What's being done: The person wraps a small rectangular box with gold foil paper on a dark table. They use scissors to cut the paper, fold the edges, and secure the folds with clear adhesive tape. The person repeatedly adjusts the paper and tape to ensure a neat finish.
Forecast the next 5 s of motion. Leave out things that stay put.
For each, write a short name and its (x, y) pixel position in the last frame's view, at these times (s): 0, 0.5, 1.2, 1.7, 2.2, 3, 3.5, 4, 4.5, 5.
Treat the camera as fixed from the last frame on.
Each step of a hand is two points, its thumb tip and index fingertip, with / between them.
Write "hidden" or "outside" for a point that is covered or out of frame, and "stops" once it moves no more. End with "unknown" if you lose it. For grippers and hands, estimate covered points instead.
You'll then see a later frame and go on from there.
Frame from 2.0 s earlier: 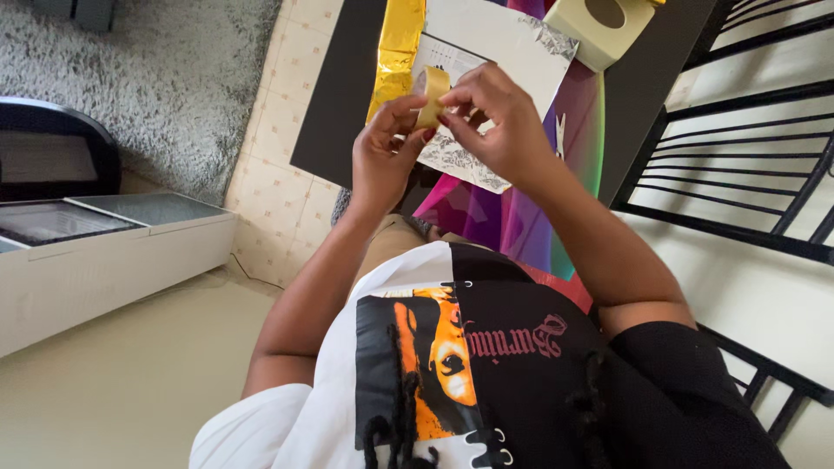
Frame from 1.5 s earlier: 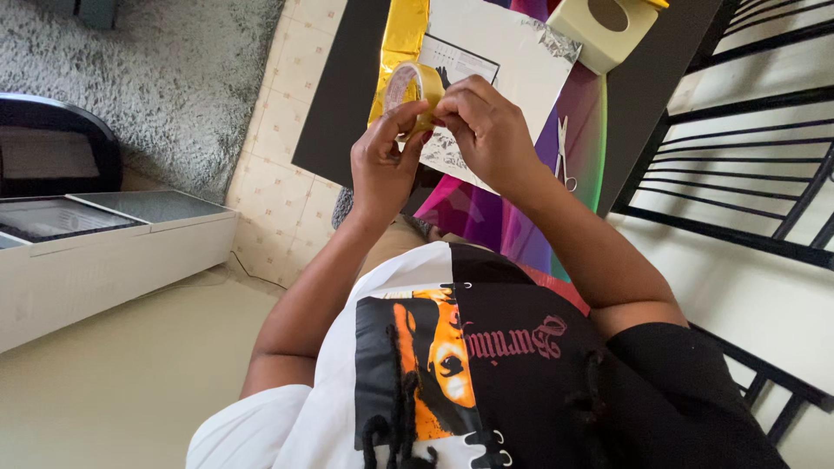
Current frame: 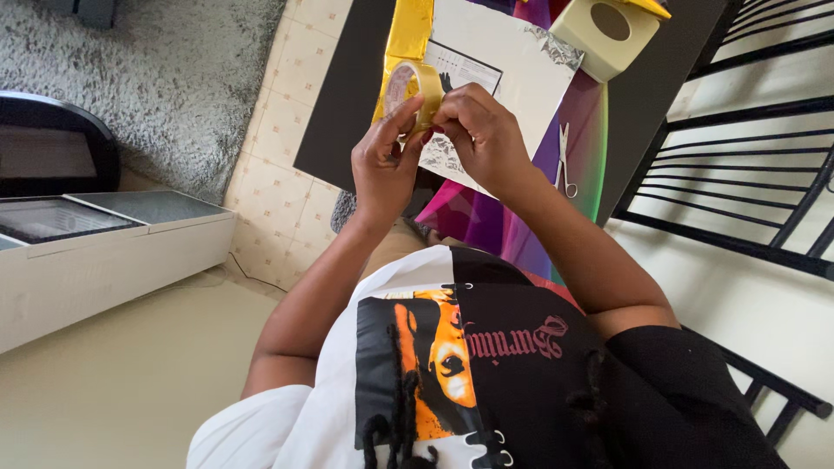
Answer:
roll of clear yellowish tape: (413, 95) (423, 84) (399, 59) (397, 51) (397, 48) (404, 45) (408, 46) (409, 40) (410, 43) (405, 46)
left hand: (425, 135)/(417, 97) (428, 132)/(421, 115) (405, 110)/(398, 100) (397, 102)/(391, 91) (393, 100)/(389, 86) (383, 58)/(378, 27) (385, 54)/(388, 34) (384, 35)/(384, 29) (392, 42)/(397, 28) (388, 38)/(386, 37)
right hand: (440, 124)/(444, 118) (457, 119)/(444, 109) (427, 106)/(411, 87) (420, 89)/(404, 76) (410, 94)/(401, 76) (399, 96)/(401, 70) (399, 96)/(401, 77) (396, 86)/(402, 74) stops

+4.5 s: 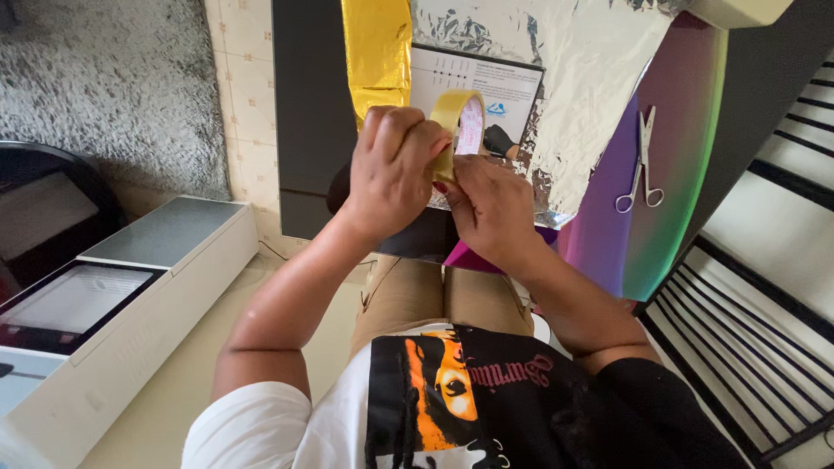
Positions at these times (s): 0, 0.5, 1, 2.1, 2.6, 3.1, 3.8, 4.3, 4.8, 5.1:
roll of clear yellowish tape: (457, 132) (451, 133) (448, 132) (447, 135) (442, 152) (441, 153) (418, 148) (433, 130) (426, 115) (424, 123)
left hand: (436, 140)/(442, 129) (428, 132)/(427, 134) (428, 172)/(431, 161) (452, 189)/(451, 171) (455, 202)/(442, 164) (445, 207)/(447, 205) (434, 206)/(441, 197) (440, 193)/(450, 189) (443, 182)/(446, 175) (437, 183)/(448, 185)
right hand: (444, 184)/(448, 164) (441, 183)/(447, 168) (450, 186)/(449, 169) (460, 186)/(466, 150) (446, 196)/(455, 200) (460, 224)/(479, 223) (459, 177)/(455, 166) (469, 166)/(432, 163) (457, 170)/(421, 165) (464, 166)/(417, 169)

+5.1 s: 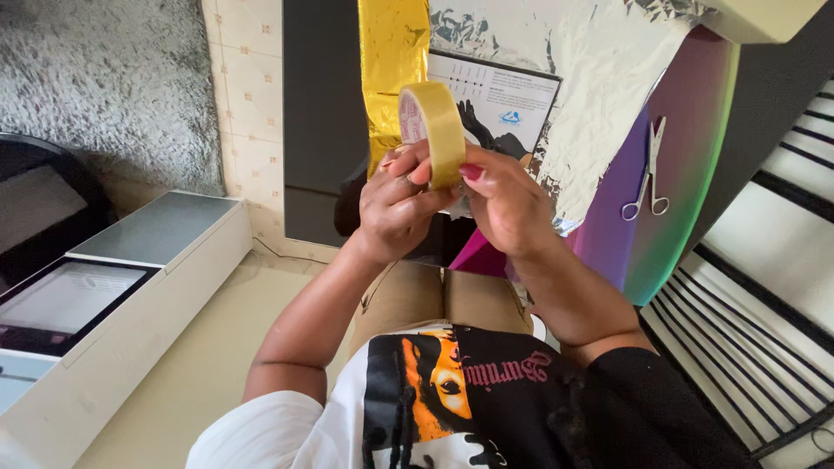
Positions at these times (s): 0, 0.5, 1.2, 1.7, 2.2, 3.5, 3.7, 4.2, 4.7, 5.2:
roll of clear yellowish tape: (433, 133) (430, 136) (433, 130) (429, 126) (427, 127) (430, 131) (441, 154) (495, 366) (508, 325) (503, 328)
left hand: (442, 192)/(454, 195) (443, 201)/(453, 198) (446, 194)/(454, 189) (444, 191)/(453, 185) (444, 192)/(453, 186) (439, 188)/(443, 189) (440, 204)/(446, 208) (459, 390)/(473, 390) (446, 364)/(461, 370) (456, 360)/(456, 362)
right hand: (473, 177)/(425, 180) (464, 183)/(420, 185) (468, 178)/(426, 179) (464, 179)/(424, 177) (461, 173)/(424, 177) (459, 182)/(415, 163) (481, 187)/(427, 177) (545, 270)/(564, 297) (463, 334)/(471, 346) (477, 321)/(493, 334)

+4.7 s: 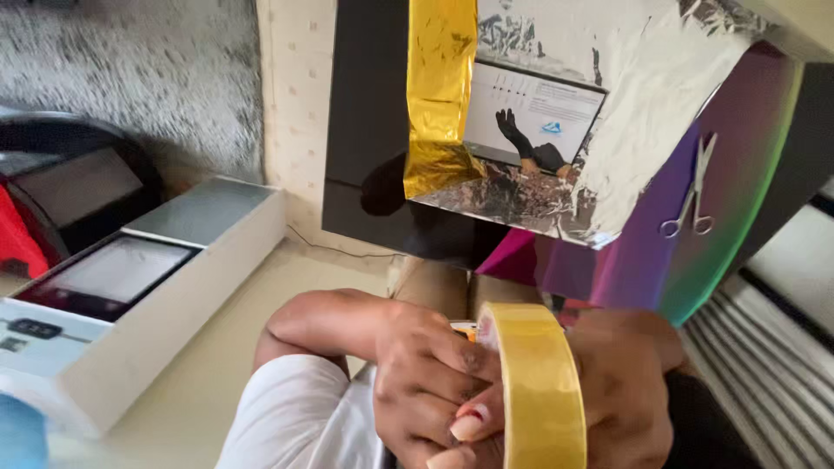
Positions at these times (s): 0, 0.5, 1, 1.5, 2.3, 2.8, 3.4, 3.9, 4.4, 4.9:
roll of clear yellowish tape: (534, 393) (527, 401) (515, 409) (510, 417) (523, 161) (528, 188) (505, 206) (505, 215) (503, 209) (504, 230)
left hand: (458, 439)/(475, 445) (470, 436)/(471, 433) (466, 422)/(469, 435) (459, 425)/(458, 429) (488, 220)/(495, 208) (488, 202)/(509, 174) (509, 240)/(510, 158) (510, 245)/(491, 160) (514, 221)/(490, 157) (512, 236)/(521, 198)
right hand: (482, 393)/(490, 406) (498, 388)/(516, 404) (499, 388)/(516, 400) (518, 368)/(542, 403) (606, 200)/(583, 172) (567, 206)/(559, 156) (532, 207)/(516, 190) (522, 215)/(512, 195) (530, 197)/(524, 188) (544, 204)/(540, 200)

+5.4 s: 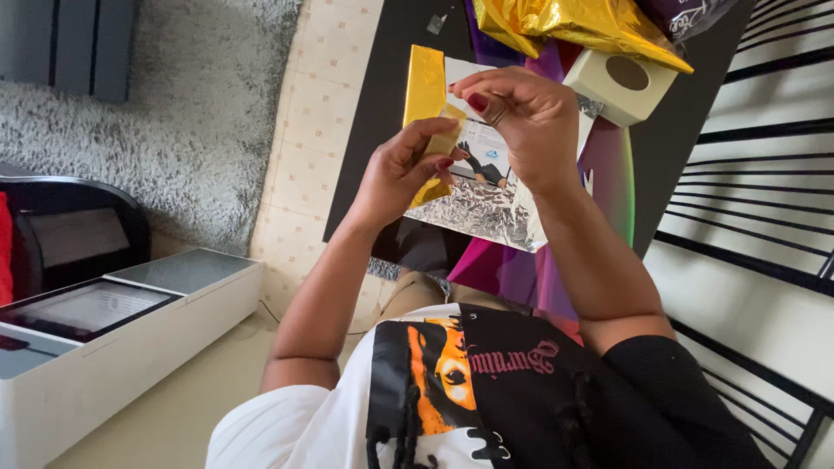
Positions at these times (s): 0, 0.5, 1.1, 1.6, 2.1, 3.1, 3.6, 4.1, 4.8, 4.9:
roll of clear yellowish tape: (442, 138) (428, 144) (429, 355) (406, 381) (422, 238) (416, 211) (429, 217) (430, 215) (395, 197) (394, 195)
small piece of clear tape: hidden hidden hidden hidden hidden (633, 99) (592, 126) (553, 130) (448, 14) (449, 12)
left hand: (446, 157)/(452, 124) (439, 151)/(446, 139) (424, 370)/(418, 361) (432, 387)/(417, 375) (445, 308)/(446, 293) (410, 232)/(414, 226) (428, 238)/(432, 232) (430, 235)/(436, 228) (400, 211)/(402, 208) (400, 209)/(401, 206)
right hand: (470, 98)/(467, 93) (481, 103)/(476, 99) (606, 432)/(622, 439) (648, 424)/(644, 455) (632, 383)/(626, 409) (635, 121)/(629, 103) (594, 131)/(586, 129) (551, 134)/(546, 142) (450, 8)/(464, 25) (452, 10)/(467, 32)

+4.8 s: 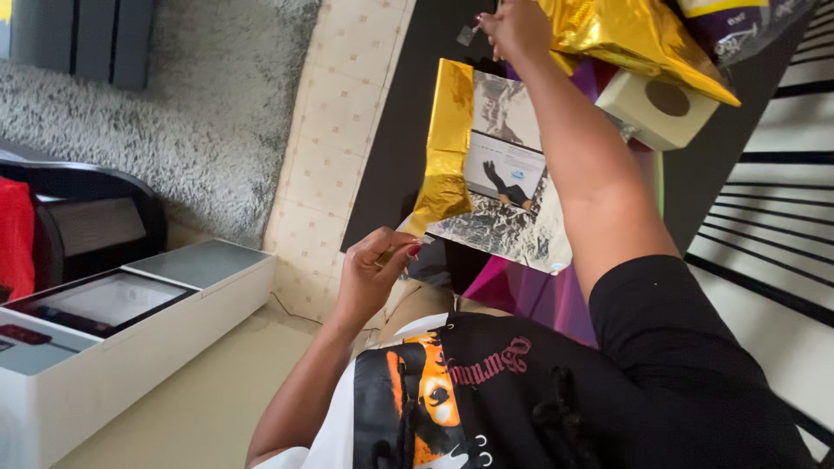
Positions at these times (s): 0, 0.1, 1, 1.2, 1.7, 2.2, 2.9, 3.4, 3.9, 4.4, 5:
roll of clear yellowish tape: (409, 232) (408, 230) (441, 228) (453, 236) (453, 237) (472, 253) (495, 253) (470, 223) (485, 190) (471, 169) (466, 168)
gold foil sheet with silver underside: (506, 165) (506, 165) (506, 165) (506, 165) (506, 165) (506, 165) (486, 168) (492, 166) (492, 159) stops
small piece of clear tape: (477, 25) (478, 22) (464, 63) (464, 63) hidden hidden hidden hidden hidden hidden hidden
left hand: (413, 247)/(416, 245) (413, 246)/(415, 242) (414, 205)/(426, 199) (426, 209)/(434, 202) (438, 220)/(446, 203) (466, 264)/(473, 238) (446, 194)/(393, 157) (414, 194)/(402, 152) (429, 187)/(416, 152) (459, 208)/(421, 162) (467, 223)/(435, 175)
right hand: (479, 15)/(493, 33) (481, 15)/(495, 40) (463, 224)/(460, 186) (470, 232)/(462, 204) (467, 225)/(461, 214) (473, 246)/(462, 238) (487, 230)/(481, 231) (469, 193)/(462, 198) (467, 167)/(465, 174) (455, 154)/(457, 174) (451, 151)/(454, 168)

